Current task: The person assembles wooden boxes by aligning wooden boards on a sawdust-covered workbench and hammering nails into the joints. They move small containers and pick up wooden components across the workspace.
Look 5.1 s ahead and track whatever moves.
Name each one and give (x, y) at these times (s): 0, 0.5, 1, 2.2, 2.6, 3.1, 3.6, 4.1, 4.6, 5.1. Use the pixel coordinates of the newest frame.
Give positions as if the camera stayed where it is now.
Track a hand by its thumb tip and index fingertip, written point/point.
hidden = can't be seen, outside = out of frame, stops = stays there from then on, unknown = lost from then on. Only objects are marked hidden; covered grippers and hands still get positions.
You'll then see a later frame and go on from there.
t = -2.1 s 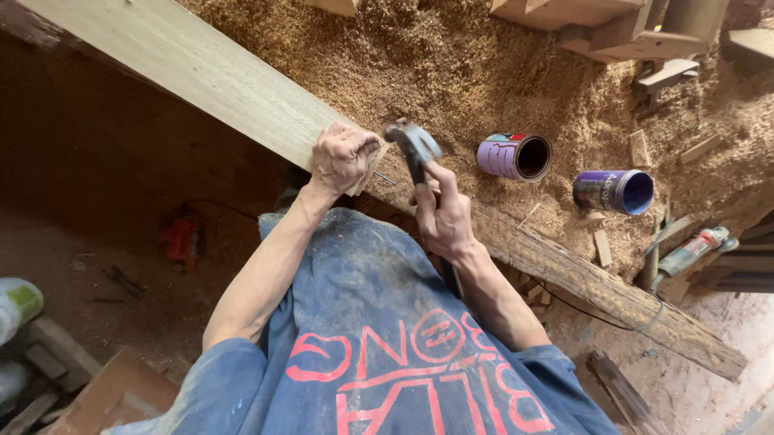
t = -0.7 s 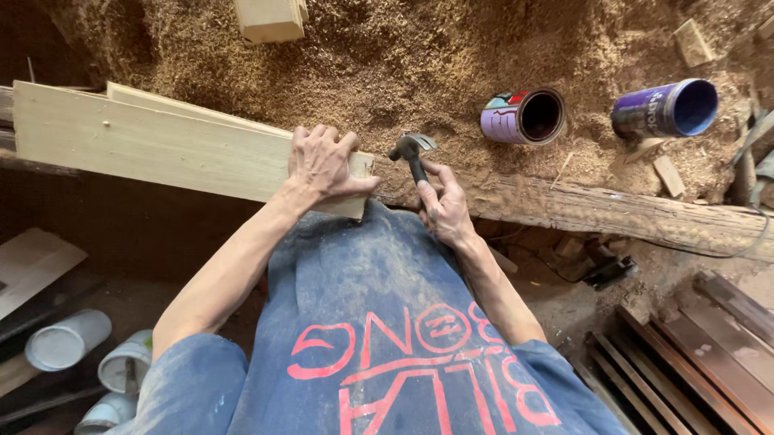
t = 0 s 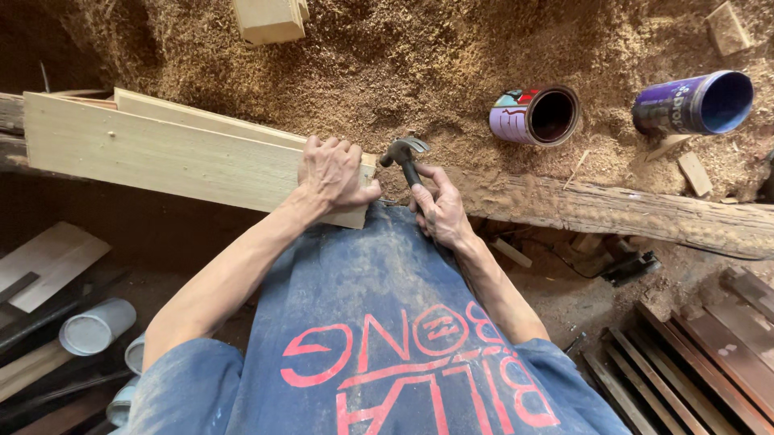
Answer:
claw hammer with dark handle: (414, 179) (425, 182) (422, 179) (408, 201) (421, 198) (422, 193) (422, 206) (408, 208) (447, 200) (435, 203)
long pale wooden box assembly: (200, 156) (195, 164) (198, 164) (173, 152) (174, 163) (184, 171) (182, 167) (184, 151) (178, 159) (192, 164)
left hand: (375, 183)/(348, 164) (374, 213)/(358, 162) (374, 199)/(357, 171) (382, 193)/(349, 179) (375, 187)/(343, 181) (370, 185)/(350, 178) (374, 183)/(354, 180) (385, 184)/(358, 184) (377, 201)/(346, 156) (380, 205)/(370, 157)
right hand: (414, 187)/(413, 168) (422, 189)/(425, 171) (417, 186)/(420, 167) (417, 214)/(411, 199) (421, 208)/(423, 187) (423, 205)/(423, 183) (419, 217)/(422, 193) (419, 219)/(416, 206) (445, 213)/(450, 195) (433, 209)/(436, 190)

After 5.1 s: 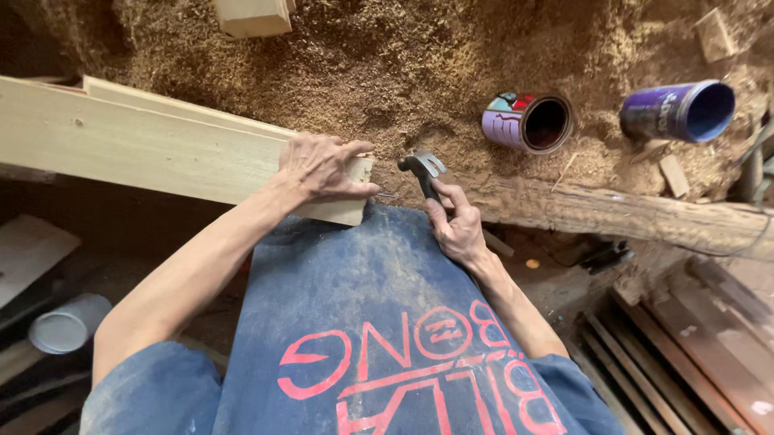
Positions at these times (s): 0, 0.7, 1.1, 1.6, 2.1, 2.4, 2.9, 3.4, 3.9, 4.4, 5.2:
claw hammer with dark handle: (432, 196) (416, 174) (413, 172) (429, 181) (432, 194) (424, 193) (438, 193) (410, 183) (406, 184) (410, 217) (448, 206)
long pale wooden box assembly: (172, 150) (178, 148) (181, 154) (165, 137) (180, 126) (170, 128) (161, 129) (160, 149) (178, 154) (157, 140) (156, 143)
left hand: (374, 197)/(364, 146) (369, 185)/(361, 150) (372, 184)/(356, 156) (380, 180)/(355, 155) (379, 174)/(355, 154) (379, 175)/(351, 154) (378, 175)/(354, 151) (370, 180)/(342, 156) (360, 180)/(340, 156) (372, 188)/(350, 161) (373, 185)/(347, 162)
right hand: (429, 202)/(433, 182) (415, 172)/(411, 161) (416, 173)/(413, 164) (426, 193)/(432, 172) (426, 209)/(435, 197) (422, 209)/(430, 191) (432, 205)/(440, 190) (420, 178)/(418, 167) (408, 181)/(404, 170) (408, 225)/(411, 210) (444, 231)/(450, 218)

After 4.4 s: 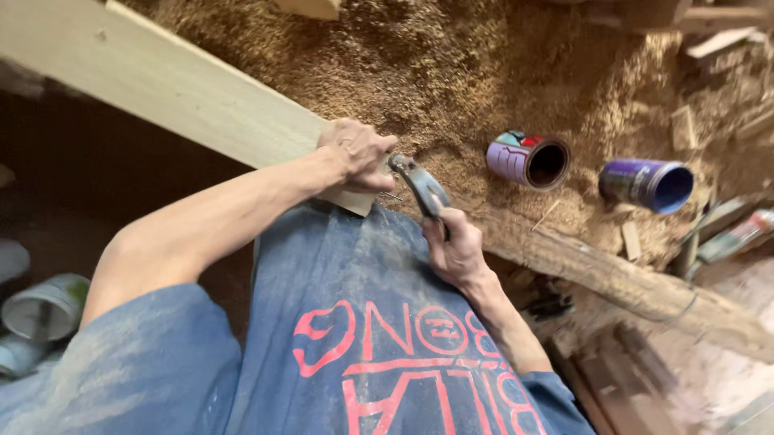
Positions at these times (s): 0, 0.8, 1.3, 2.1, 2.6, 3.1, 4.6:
claw hammer with dark handle: (433, 213) (475, 206) (483, 239) (444, 199) (446, 181) (439, 185) (449, 176)
long pale wooden box assembly: (184, 92) (181, 95) (170, 101) (176, 90) (193, 79) (196, 86) (182, 82)
left hand: (392, 180)/(373, 151) (393, 178)/(370, 151) (390, 181)/(366, 152) (357, 121)/(328, 125) (359, 105)/(329, 112) (361, 104)/(326, 112) (370, 113)/(340, 123)
right hand: (429, 220)/(436, 205) (467, 230)/(475, 218) (444, 239)/(446, 236) (446, 208)/(454, 189) (441, 188)/(439, 171) (437, 191)/(432, 176) (444, 180)/(443, 162)

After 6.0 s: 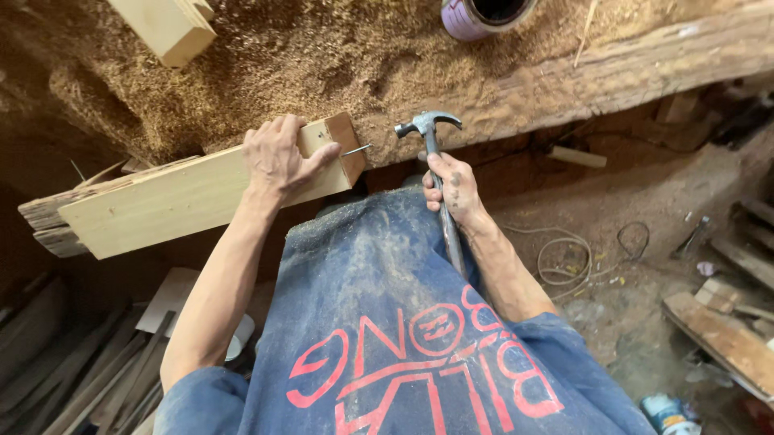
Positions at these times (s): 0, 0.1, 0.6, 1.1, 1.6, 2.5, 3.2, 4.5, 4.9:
claw hammer with dark handle: (437, 172) (436, 169) (408, 165) (408, 156) (436, 150) (410, 143) (470, 138) (454, 197) (456, 189)
long pale wooden box assembly: (212, 191) (209, 192) (199, 188) (205, 170) (192, 173) (197, 165) (236, 183) (266, 189) (251, 191)
left hand: (336, 147)/(298, 135) (338, 149)/(302, 133) (323, 124)/(315, 144) (327, 113)/(310, 145) (325, 114)/(305, 149) (326, 114)/(324, 121) (287, 174)/(266, 160) (384, 165)/(371, 135) (382, 167)/(371, 159)
right hand: (433, 157)/(421, 158) (431, 158)/(422, 161) (409, 177)/(403, 155) (394, 173)/(384, 142) (430, 170)/(418, 144) (407, 153)/(404, 135) (453, 127)/(459, 114) (463, 188)/(446, 179) (460, 186)/(457, 164)

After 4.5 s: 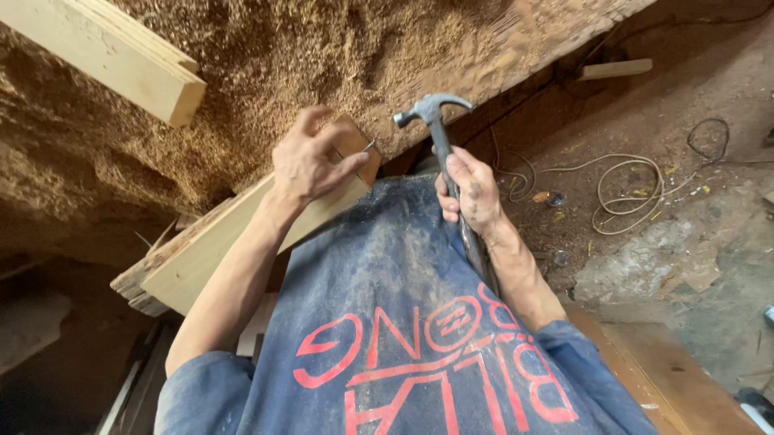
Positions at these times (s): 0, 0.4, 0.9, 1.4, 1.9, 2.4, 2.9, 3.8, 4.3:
claw hammer with dark handle: (447, 166) (443, 158) (439, 168) (437, 173) (457, 177) (504, 158) (474, 175) (430, 188) (462, 178)
long pale wooden box assembly: (260, 224) (253, 227) (241, 234) (245, 232) (237, 235) (232, 240) (229, 243) (247, 231) (243, 230)
left hand: (364, 158)/(342, 131) (366, 158)/(356, 152) (364, 164)/(350, 146) (341, 160)/(307, 173) (337, 156)/(307, 177) (330, 155)/(303, 174) (333, 150)/(308, 170) (334, 155)/(302, 179) (336, 157)/(301, 176)
right hand: (452, 154)/(435, 148) (443, 155)/(439, 128) (438, 166)/(434, 146) (446, 167)/(442, 148) (459, 166)/(459, 149) (510, 149)/(502, 149) (466, 166)/(469, 147) (433, 173)/(428, 156) (465, 162)/(464, 146)

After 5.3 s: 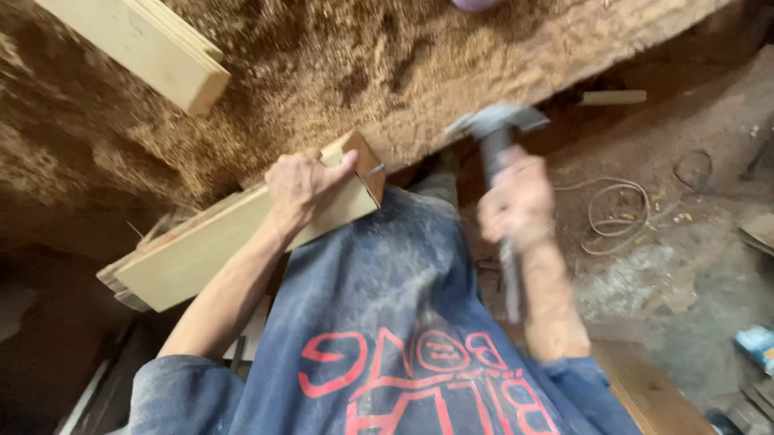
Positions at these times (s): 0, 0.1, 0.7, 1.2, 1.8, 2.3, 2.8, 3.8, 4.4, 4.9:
claw hammer with dark handle: (502, 185) (585, 154) (473, 195) (460, 206) (481, 192) (531, 160) (591, 144) (465, 178) (511, 186) (574, 166)
left hand: (351, 157)/(315, 176) (352, 154)/(315, 175) (352, 154)/(321, 170) (351, 155)/(318, 179) (346, 155)/(314, 173) (346, 152)/(315, 169) (345, 150)/(317, 168) (343, 143)/(317, 165) (336, 195)/(333, 186) (354, 183)/(308, 175)
right hand: (521, 161)/(514, 153) (590, 154)/(597, 135) (480, 176)/(468, 165) (462, 177)/(452, 167) (481, 175)/(474, 161) (554, 177)/(536, 140) (578, 140)/(576, 129) (482, 182)/(482, 170) (514, 171)/(520, 153) (564, 165)/(559, 145)

